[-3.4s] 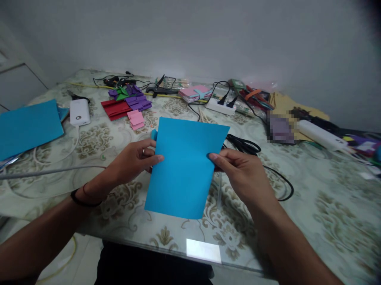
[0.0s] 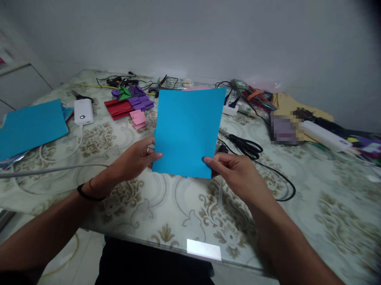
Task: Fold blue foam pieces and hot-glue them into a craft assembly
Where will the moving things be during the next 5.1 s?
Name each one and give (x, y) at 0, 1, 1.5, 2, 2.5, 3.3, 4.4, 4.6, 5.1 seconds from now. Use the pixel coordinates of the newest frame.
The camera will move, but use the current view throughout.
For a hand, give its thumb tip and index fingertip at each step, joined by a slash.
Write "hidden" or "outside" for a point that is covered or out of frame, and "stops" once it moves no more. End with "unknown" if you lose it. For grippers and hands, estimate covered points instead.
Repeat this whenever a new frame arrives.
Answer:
large folded blue sheet: (188, 132) (197, 158) (195, 161) (196, 164) (195, 164) (193, 170) (192, 175) (193, 174) (182, 131)
right hand: (202, 157)/(211, 176) (228, 143)/(230, 132) (219, 151)/(219, 155) (217, 155)/(227, 164) (217, 154)/(229, 166) (215, 156)/(223, 168) (216, 156)/(214, 163) (221, 151)/(222, 165) (207, 154)/(202, 160)

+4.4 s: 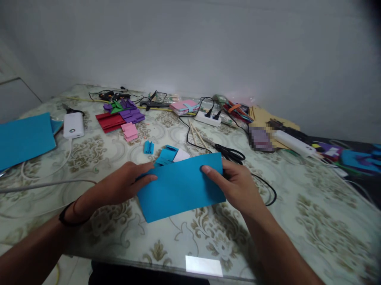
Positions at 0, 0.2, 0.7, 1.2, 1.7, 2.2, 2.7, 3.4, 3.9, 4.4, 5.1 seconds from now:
large folded blue sheet: (182, 187) (182, 186) (171, 145) (179, 149) (174, 142) (169, 136) (175, 138) (182, 142) (178, 152) (168, 183) (166, 190)
left hand: (156, 177)/(148, 183) (155, 176)/(145, 184) (146, 152)/(143, 159) (153, 158)/(148, 167) (148, 154)/(145, 161) (145, 150)/(142, 157) (148, 152)/(147, 152) (150, 156)/(146, 161) (152, 158)/(154, 159) (151, 162)/(145, 171) (152, 163)/(151, 144)
right hand: (202, 167)/(201, 173) (206, 163)/(208, 175) (193, 166)/(190, 171) (168, 195)/(160, 192) (168, 190)/(169, 206) (172, 182)/(170, 194) (175, 179)/(183, 195) (187, 170)/(188, 187) (189, 170)/(195, 187) (185, 173)/(193, 188) (186, 174)/(189, 189)

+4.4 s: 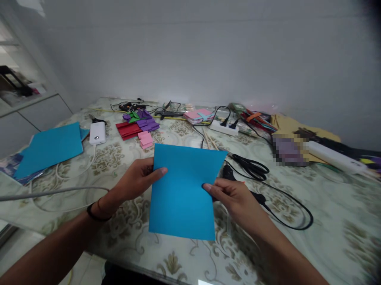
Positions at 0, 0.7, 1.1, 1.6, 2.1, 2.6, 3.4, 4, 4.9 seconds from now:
large folded blue sheet: (184, 192) (182, 199) (183, 207) (188, 226) (188, 245) (187, 254) (181, 251) (155, 174) (177, 210)
left hand: (168, 169)/(161, 178) (168, 171)/(168, 152) (168, 173)/(174, 163) (173, 182)/(176, 174) (177, 193)/(174, 195) (180, 198)/(175, 204) (181, 191)/(175, 199) (137, 137)/(131, 144) (165, 163)/(162, 177)
right hand: (202, 183)/(210, 199) (203, 183)/(206, 200) (204, 181)/(209, 198) (201, 184)/(219, 201) (190, 191)/(199, 209) (185, 195)/(187, 202) (185, 194)/(187, 202) (208, 182)/(212, 188) (207, 183)/(210, 197)

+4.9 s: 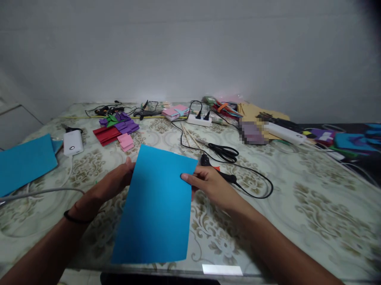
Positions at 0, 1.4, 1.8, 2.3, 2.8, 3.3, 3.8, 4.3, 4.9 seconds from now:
large folded blue sheet: (157, 207) (163, 208) (171, 220) (175, 231) (170, 247) (149, 204) (155, 211) (156, 224) (163, 235)
left hand: (140, 164)/(143, 178) (149, 177)/(151, 165) (154, 182)/(155, 175) (160, 189)/(159, 187) (161, 188)/(161, 193) (134, 159)/(132, 163) (139, 176)/(139, 172) (146, 192)/(147, 195) (156, 199)/(157, 202)
right hand: (181, 176)/(187, 188) (178, 181)/(184, 190) (179, 173)/(191, 188) (173, 181)/(175, 185) (170, 198)/(169, 201) (177, 196)/(176, 197) (188, 190)/(189, 191) (181, 191)/(183, 195) (166, 200)/(163, 202)

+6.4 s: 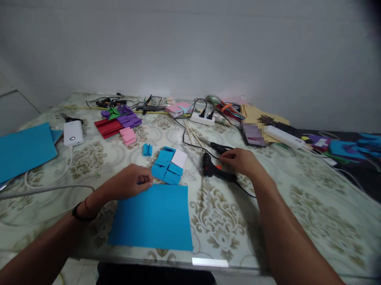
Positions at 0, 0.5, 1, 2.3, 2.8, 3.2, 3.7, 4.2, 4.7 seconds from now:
large folded blue sheet: (152, 217) (153, 225) (155, 226) (165, 229) (166, 231) (158, 214) (157, 218) (159, 225) (172, 198)
black-handled scissors: (221, 149) (221, 149) (222, 141) stops
left hand: (151, 184)/(150, 188) (152, 189)/(153, 192) (153, 189)/(154, 192) (161, 194)/(162, 197) (163, 195)/(165, 198) (154, 184)/(156, 188) (154, 184)/(153, 189) (160, 189)/(164, 192) (148, 171)/(148, 175)
right hand: (220, 158)/(220, 160) (219, 158)/(220, 159) (219, 147)/(222, 143) (175, 196)/(173, 195) (173, 198)/(170, 198) (181, 188)/(178, 192) (189, 177)/(187, 177) (171, 191)/(168, 193) (186, 174)/(185, 179)

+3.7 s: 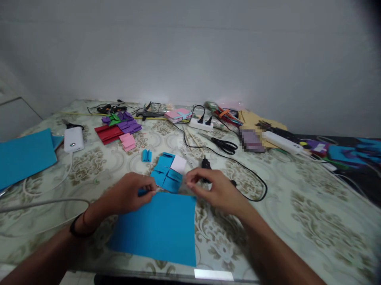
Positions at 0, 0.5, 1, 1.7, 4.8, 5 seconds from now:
large folded blue sheet: (155, 227) (158, 235) (171, 206) (160, 225) hidden (138, 203)
left hand: (152, 191)/(152, 196) (159, 196)/(163, 199) (147, 177)/(147, 181) (157, 194)/(160, 191) unknown
right hand: (188, 184)/(186, 184) (170, 198)/(167, 201) (184, 181)/(184, 186) (171, 193)/(171, 197) (164, 170)/(163, 173) (171, 150)/(165, 163)

